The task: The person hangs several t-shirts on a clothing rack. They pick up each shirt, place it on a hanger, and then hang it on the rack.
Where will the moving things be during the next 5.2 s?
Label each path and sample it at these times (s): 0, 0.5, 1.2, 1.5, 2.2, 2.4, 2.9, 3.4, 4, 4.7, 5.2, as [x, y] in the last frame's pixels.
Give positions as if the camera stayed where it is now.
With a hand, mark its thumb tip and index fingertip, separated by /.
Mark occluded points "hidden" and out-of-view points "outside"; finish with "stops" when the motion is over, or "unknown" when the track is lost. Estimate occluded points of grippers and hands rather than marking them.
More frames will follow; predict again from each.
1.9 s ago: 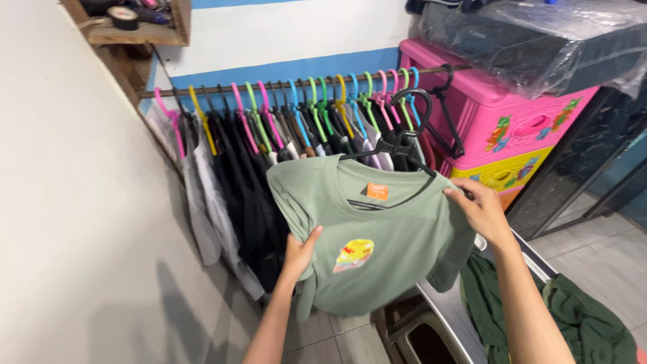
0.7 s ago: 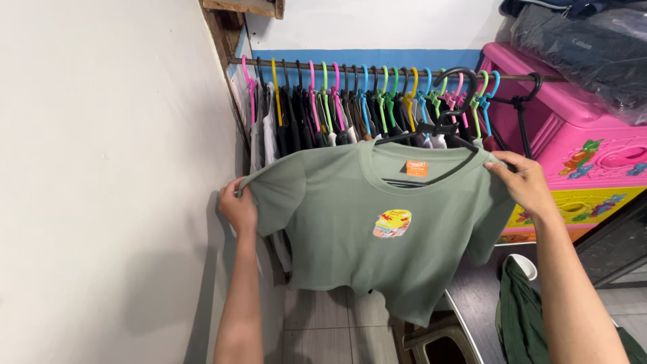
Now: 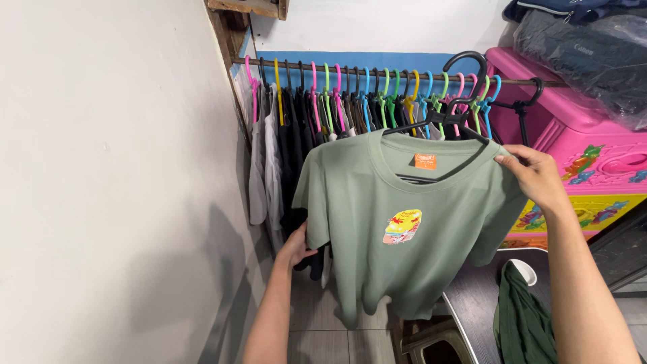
sage green t-shirt with yellow print: [399, 227] [389, 232] [398, 246] [396, 250] [378, 250] [373, 253] [372, 256] [363, 250] [360, 252] stops
black plastic hanger: [440, 133] [452, 147] [408, 169] [415, 173] [393, 175] [378, 180] [371, 188] [366, 172] [357, 171] [361, 179] [356, 180]
left hand: [307, 220]/[314, 224] [251, 188]/[254, 187] [330, 183]/[325, 174] [337, 180]/[336, 185] [347, 183]/[342, 177] [367, 183]/[360, 166] [373, 172]/[374, 165] [364, 155]/[366, 146] [353, 152]/[355, 144] [357, 161]/[359, 153] [354, 163]/[356, 154]
right hand: [500, 158]/[497, 150] [509, 172]/[508, 164] [471, 183]/[469, 176] [474, 189]/[473, 181] [450, 190]/[448, 183] [438, 191]/[436, 185] [427, 203]/[428, 193] [456, 193]/[458, 189] [454, 201]/[453, 198] [421, 194]/[417, 191] [412, 188]/[411, 185]

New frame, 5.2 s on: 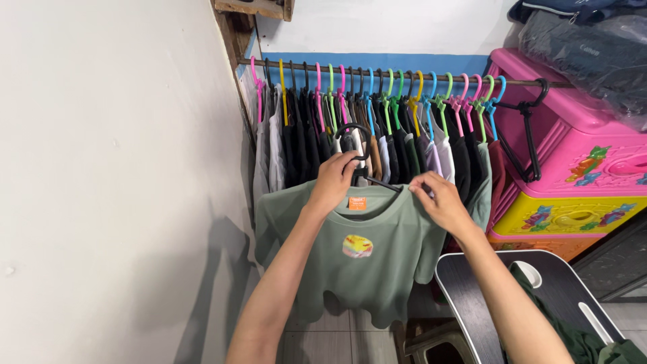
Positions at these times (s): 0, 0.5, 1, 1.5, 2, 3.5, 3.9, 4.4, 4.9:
sage green t-shirt with yellow print: [357, 251] [360, 255] [370, 272] [427, 302] [465, 310] [502, 190] [491, 194] [483, 199] [478, 206]
black plastic hanger: [358, 178] [370, 176] [394, 204] [469, 228] [539, 255] [526, 91] [499, 99] [491, 111] [498, 105]
left hand: [356, 161]/[358, 153] [367, 161]/[370, 154] [392, 191]/[393, 184] [389, 205]/[392, 197] [474, 209]/[482, 201] [471, 188]/[476, 181] stops
right hand: [413, 187]/[413, 184] [416, 197]/[413, 188] [422, 238]/[416, 228] [489, 282]/[484, 266] [529, 344]/[527, 323] [538, 149]/[545, 143] [502, 145]/[508, 139] [491, 153]/[496, 147] [485, 154]/[498, 140]

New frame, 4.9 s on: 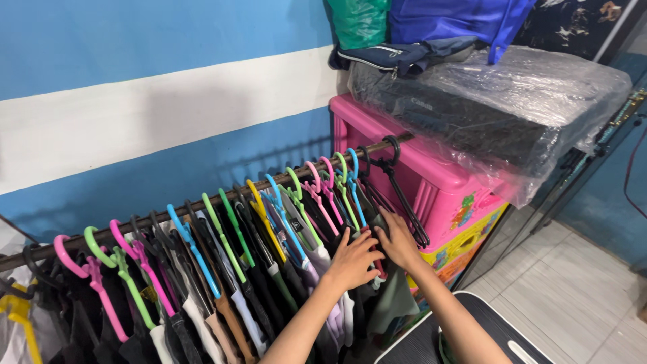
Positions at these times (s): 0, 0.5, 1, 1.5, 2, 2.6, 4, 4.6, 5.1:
left hand: [377, 274]/[380, 258] [421, 280]/[426, 250] outside/[514, 340] outside outside outside [492, 300]/[488, 297] outside/[427, 361] [481, 339]/[477, 330]
right hand: [377, 229]/[383, 207] [428, 274]/[443, 246] outside/[558, 355] outside outside outside outside/[628, 363] outside outside

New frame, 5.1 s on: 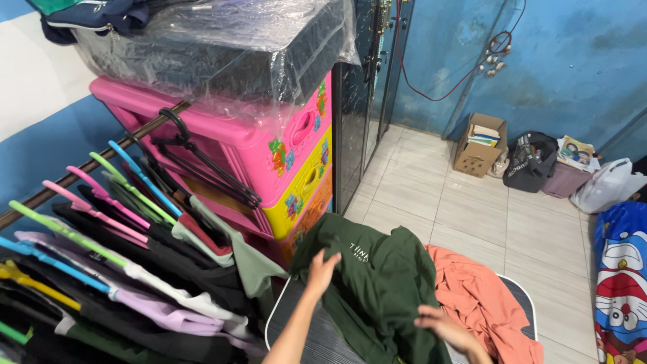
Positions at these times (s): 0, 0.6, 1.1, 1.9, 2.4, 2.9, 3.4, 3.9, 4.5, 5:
dark green "Think Twice" t-shirt: [376, 293] [364, 299] [364, 290] [366, 256] [367, 251] [387, 233] [391, 290] [392, 321] [395, 338] [388, 326]
left hand: [339, 254]/[336, 248] [314, 322]/[305, 312] [325, 252]/[324, 243] [328, 229]/[326, 218] [328, 230]/[325, 224] [333, 185]/[323, 180] [318, 219]/[324, 212] [320, 242]/[328, 234] [328, 269]/[331, 258] [330, 267]/[333, 257]
right hand: [416, 320]/[413, 308] [447, 355]/[452, 358] [429, 266]/[425, 263] [418, 238]/[420, 237] [411, 235]/[412, 239] [467, 194]/[467, 191] [492, 226]/[480, 235] [486, 256]/[487, 255] [461, 300]/[445, 287] [445, 292]/[434, 281]

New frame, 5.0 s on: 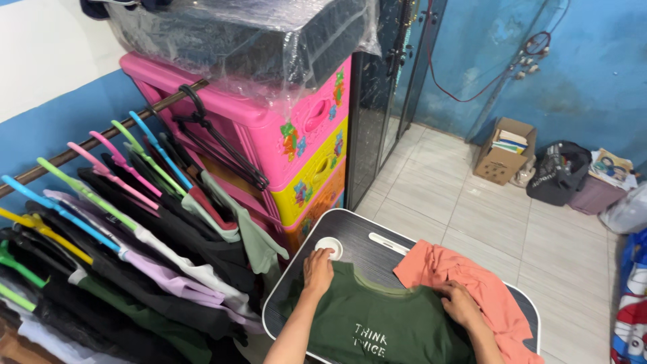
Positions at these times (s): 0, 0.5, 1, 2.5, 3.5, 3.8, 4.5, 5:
dark green "Think Twice" t-shirt: [379, 324] [267, 324] [267, 324] [267, 324] [267, 324] [267, 324] [363, 332] [365, 328]
black plastic hanger: [214, 142] [214, 142] [222, 154] [238, 160] [370, 247] [363, 262] [345, 281] [344, 278]
left hand: [330, 261]/[333, 251] [288, 216]/[285, 200] [228, 162]/[215, 148] [241, 162]/[233, 152] [316, 254]/[323, 242] [316, 269]/[325, 256] [305, 283]/[313, 273] [302, 281]/[309, 271]
right hand: [443, 297]/[433, 285] [358, 226]/[352, 217] [258, 199]/[254, 187] [275, 205]/[270, 187] [438, 260]/[434, 256] [426, 268]/[424, 266] [421, 290]/[419, 281] [416, 294]/[422, 292]

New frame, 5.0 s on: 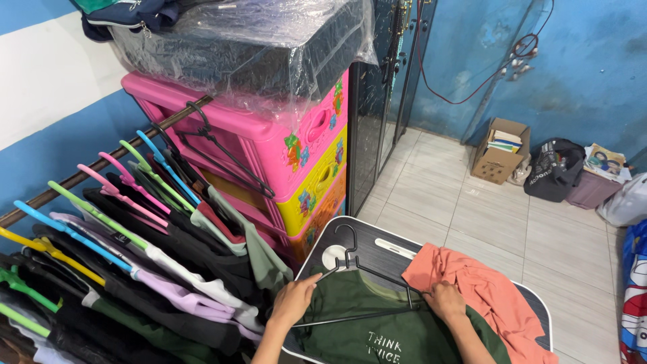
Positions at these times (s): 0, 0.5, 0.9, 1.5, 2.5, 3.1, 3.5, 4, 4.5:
dark green "Think Twice" t-shirt: [382, 326] [380, 325] [384, 323] [390, 317] [397, 313] [384, 303] [378, 304] [381, 302] [378, 308]
black plastic hanger: [354, 281] [357, 256] [376, 255] [382, 251] [385, 230] [383, 221] [390, 226] [393, 236] [397, 229]
left hand: [313, 285]/[320, 275] [311, 259]/[320, 247] [328, 256]/[340, 244] [343, 256]/[351, 243] [400, 273]/[392, 264] [318, 272]/[323, 251] [302, 261]/[314, 249] [301, 253]/[311, 239] [309, 234]/[312, 222]
right hand: [426, 294]/[432, 292] [442, 285]/[432, 280] [443, 282]/[428, 258] [412, 247]/[409, 234] [415, 233]/[407, 223] [416, 227]/[409, 218] [425, 229]/[417, 222] [427, 240]/[416, 234] [432, 233]/[423, 226]

